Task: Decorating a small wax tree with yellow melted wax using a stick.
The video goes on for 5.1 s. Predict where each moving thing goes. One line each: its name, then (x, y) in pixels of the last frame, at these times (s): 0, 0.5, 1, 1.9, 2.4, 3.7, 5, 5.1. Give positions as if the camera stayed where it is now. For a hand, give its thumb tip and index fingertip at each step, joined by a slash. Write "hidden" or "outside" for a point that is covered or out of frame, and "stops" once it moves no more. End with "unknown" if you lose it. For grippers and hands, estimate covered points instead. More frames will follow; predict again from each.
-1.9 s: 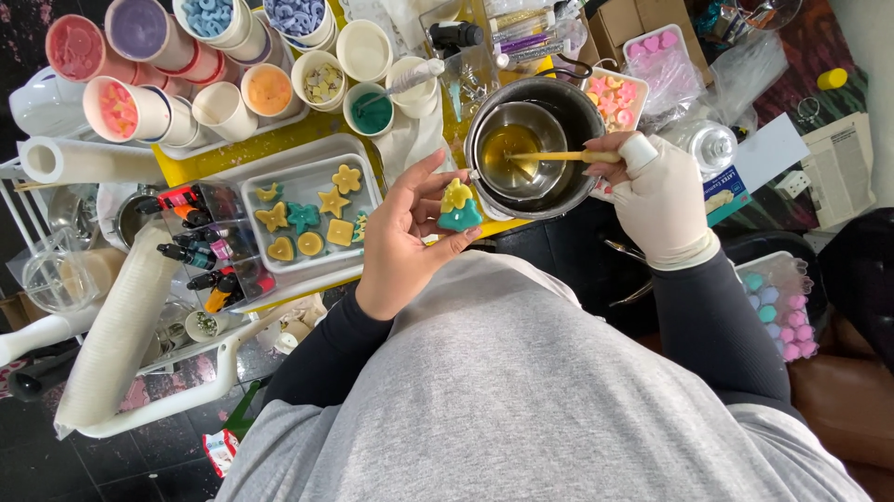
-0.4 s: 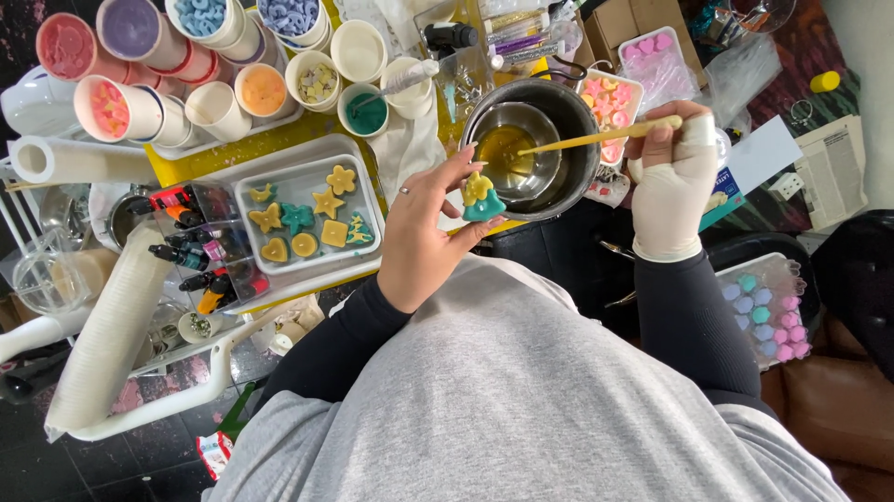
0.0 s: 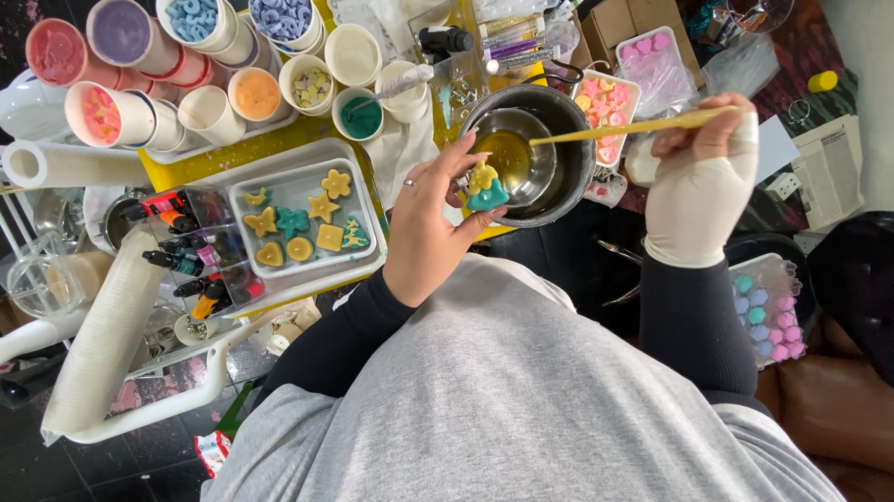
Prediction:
small green and yellow wax tree: (485, 188) (485, 194) (483, 195) (480, 199) (481, 205) stops
yellow plastic dropper stick: (631, 127) (626, 151) (603, 167) (599, 169) (599, 169) (589, 174) (600, 173) (598, 174)
left hand: (503, 210)/(469, 134) (499, 220)/(456, 129) (500, 216)/(448, 129) (496, 225)/(446, 136) (496, 228)/(447, 140) (497, 231)/(447, 143) stops
right hand: (735, 111)/(698, 119) (725, 129)/(693, 137) (708, 133)/(670, 139) (700, 134)/(664, 141) (697, 135)/(662, 141) (680, 136)/(648, 142) (698, 136)/(661, 145) (694, 138)/(660, 147)

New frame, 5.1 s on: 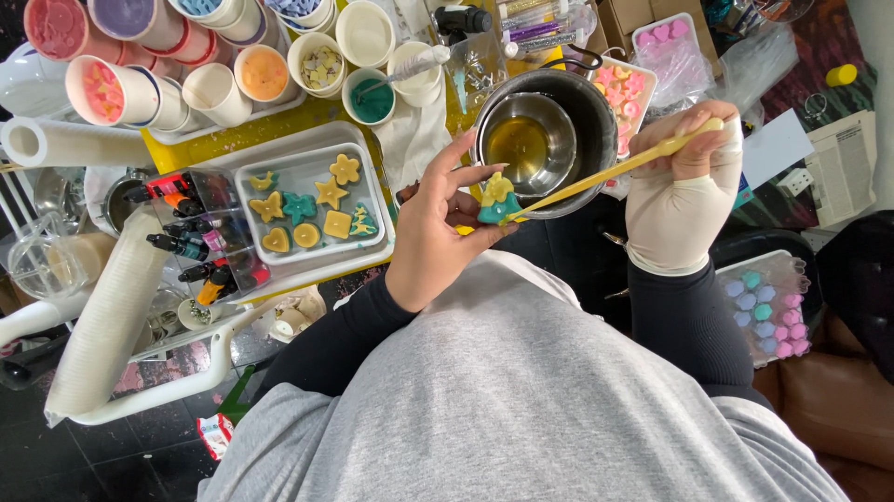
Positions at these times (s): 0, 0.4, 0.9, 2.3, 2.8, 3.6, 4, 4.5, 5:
right hand: (718, 134)/(680, 143) (716, 125)/(676, 131) (706, 126)/(669, 135) (717, 128)/(677, 134) (700, 126)/(664, 136) (714, 120)/(674, 130) (721, 118)/(680, 128) (720, 115)/(678, 136) (705, 116)/(665, 130)

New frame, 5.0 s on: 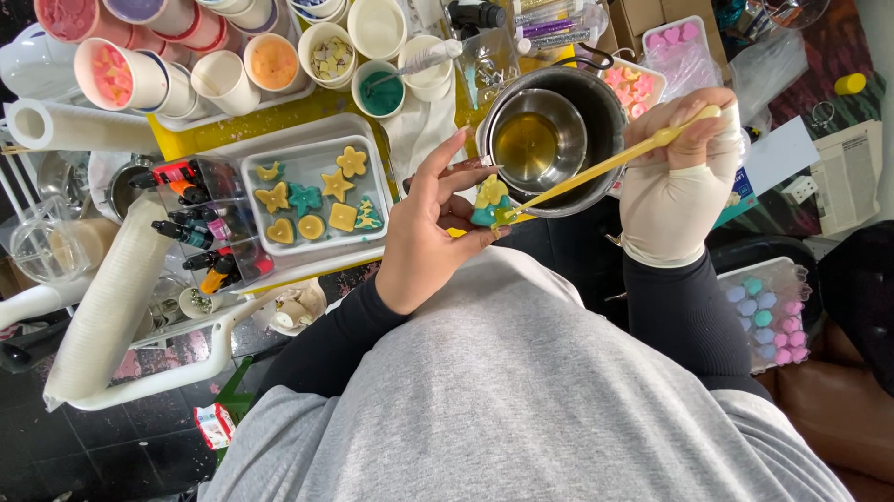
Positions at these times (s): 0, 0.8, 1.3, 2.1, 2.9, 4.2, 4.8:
yellow plastic dropper stick: (615, 162) (594, 168) (592, 170) (591, 171) (608, 168) (629, 169) (629, 159)
right hand: (716, 121)/(674, 134) (690, 133)/(659, 139) (688, 136)/(656, 144) (690, 138)/(654, 144) (713, 133)/(674, 138) (741, 132)/(698, 138) (736, 123)/(695, 132)

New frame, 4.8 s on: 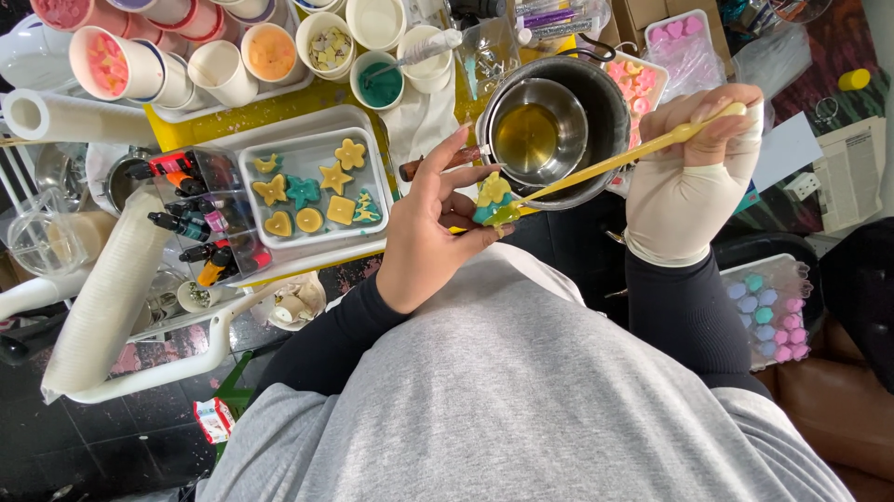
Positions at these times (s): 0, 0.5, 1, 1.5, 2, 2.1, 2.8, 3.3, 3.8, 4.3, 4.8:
small green and yellow wax tree: (494, 199) (494, 200) (495, 200) (494, 199) (492, 195) (489, 192) (471, 193) (467, 193) (472, 189) (467, 189) (460, 205)
yellow plastic dropper stick: (630, 156) (629, 155) (631, 154) (646, 147) (645, 169) (633, 193) (621, 145) (567, 174) (550, 169) (545, 165) (544, 164)
left hand: (507, 233)/(462, 127) (507, 233)/(462, 130) (506, 234)/(462, 130) (503, 233)/(461, 128) (506, 230)/(457, 128) (504, 223)/(451, 126) (486, 219)/(430, 130) (483, 219)/(428, 133) (488, 214)/(433, 127) (487, 217)/(429, 127) (481, 237)/(423, 135)
right hand: (739, 119)/(698, 128) (738, 118)/(697, 127) (744, 115)/(702, 122) (765, 122)/(717, 134) (772, 153)/(713, 161) (764, 187)/(711, 178) (710, 147)/(695, 151) (586, 198)/(595, 202) (560, 207)/(560, 206) (556, 213)/(569, 193) (575, 212)/(608, 189)

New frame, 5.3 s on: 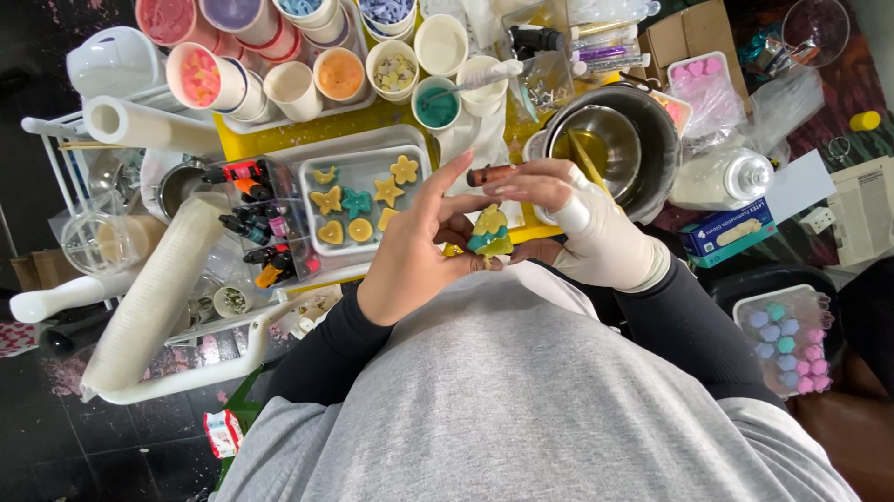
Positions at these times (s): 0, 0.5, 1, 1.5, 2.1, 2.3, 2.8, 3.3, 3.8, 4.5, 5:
small green and yellow wax tree: (490, 231) (464, 228) (451, 228) (434, 237) (438, 241) (437, 242) (424, 216) (418, 214) (415, 213) (414, 207) (433, 200)
left hand: (499, 270)/(464, 152) (467, 265)/(444, 144) (449, 272)/(422, 145) (430, 260)/(403, 163) (434, 270)/(422, 175) (443, 273)/(441, 189) (438, 249)/(375, 149) (431, 236)/(316, 147) (428, 229)/(299, 139) (433, 230)/(307, 131) (453, 224)/(336, 122)
right hand: (509, 262)/(504, 194) (479, 261)/(462, 192) (465, 259)/(442, 190) (447, 264)/(438, 192) (447, 269)/(447, 181) (450, 266)/(445, 177) (434, 281)/(456, 235) (428, 254)/(435, 245) (422, 257)/(437, 242) (525, 209)/(546, 210) (571, 154)/(591, 151)

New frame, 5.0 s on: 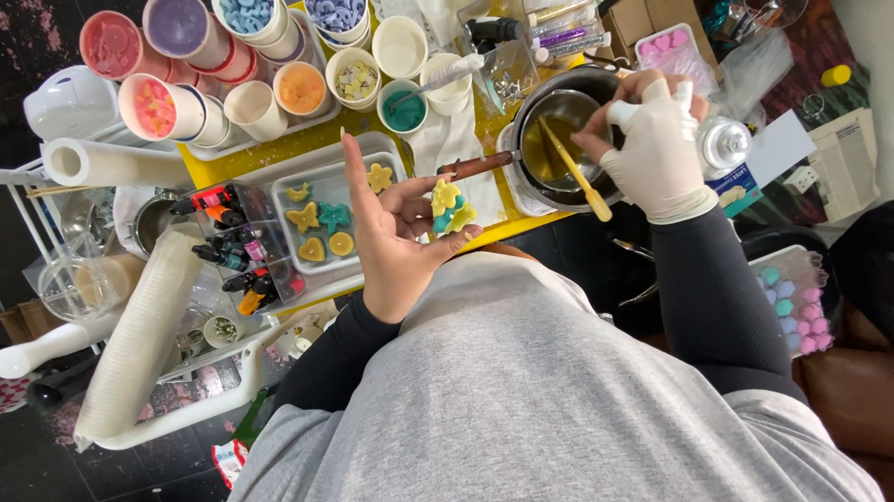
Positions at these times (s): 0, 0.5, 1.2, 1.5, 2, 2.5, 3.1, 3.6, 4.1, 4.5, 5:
small green and yellow wax tree: (450, 206) (467, 217) (471, 222) (473, 222) (469, 215) (487, 193) (477, 196) (469, 199) (477, 203) stops
left hand: (472, 228)/(345, 141) (492, 238)/(426, 157) (494, 241)/(429, 165) (501, 245)/(447, 166) (497, 239)/(430, 164) (515, 212)/(425, 139) (502, 213)/(402, 146) (494, 219)/(399, 143) (503, 229)/(414, 136) (506, 231)/(410, 131) (509, 237)/(405, 129)
right hand: (577, 144)/(596, 139) (588, 152)/(589, 137) (602, 158)/(588, 142) (596, 142)/(590, 134) (580, 135)/(596, 138) (508, 235)/(508, 222) (516, 238)/(525, 230) (576, 146)/(576, 134) (519, 251)/(520, 221) (514, 250)/(512, 234) (513, 247)/(513, 239)

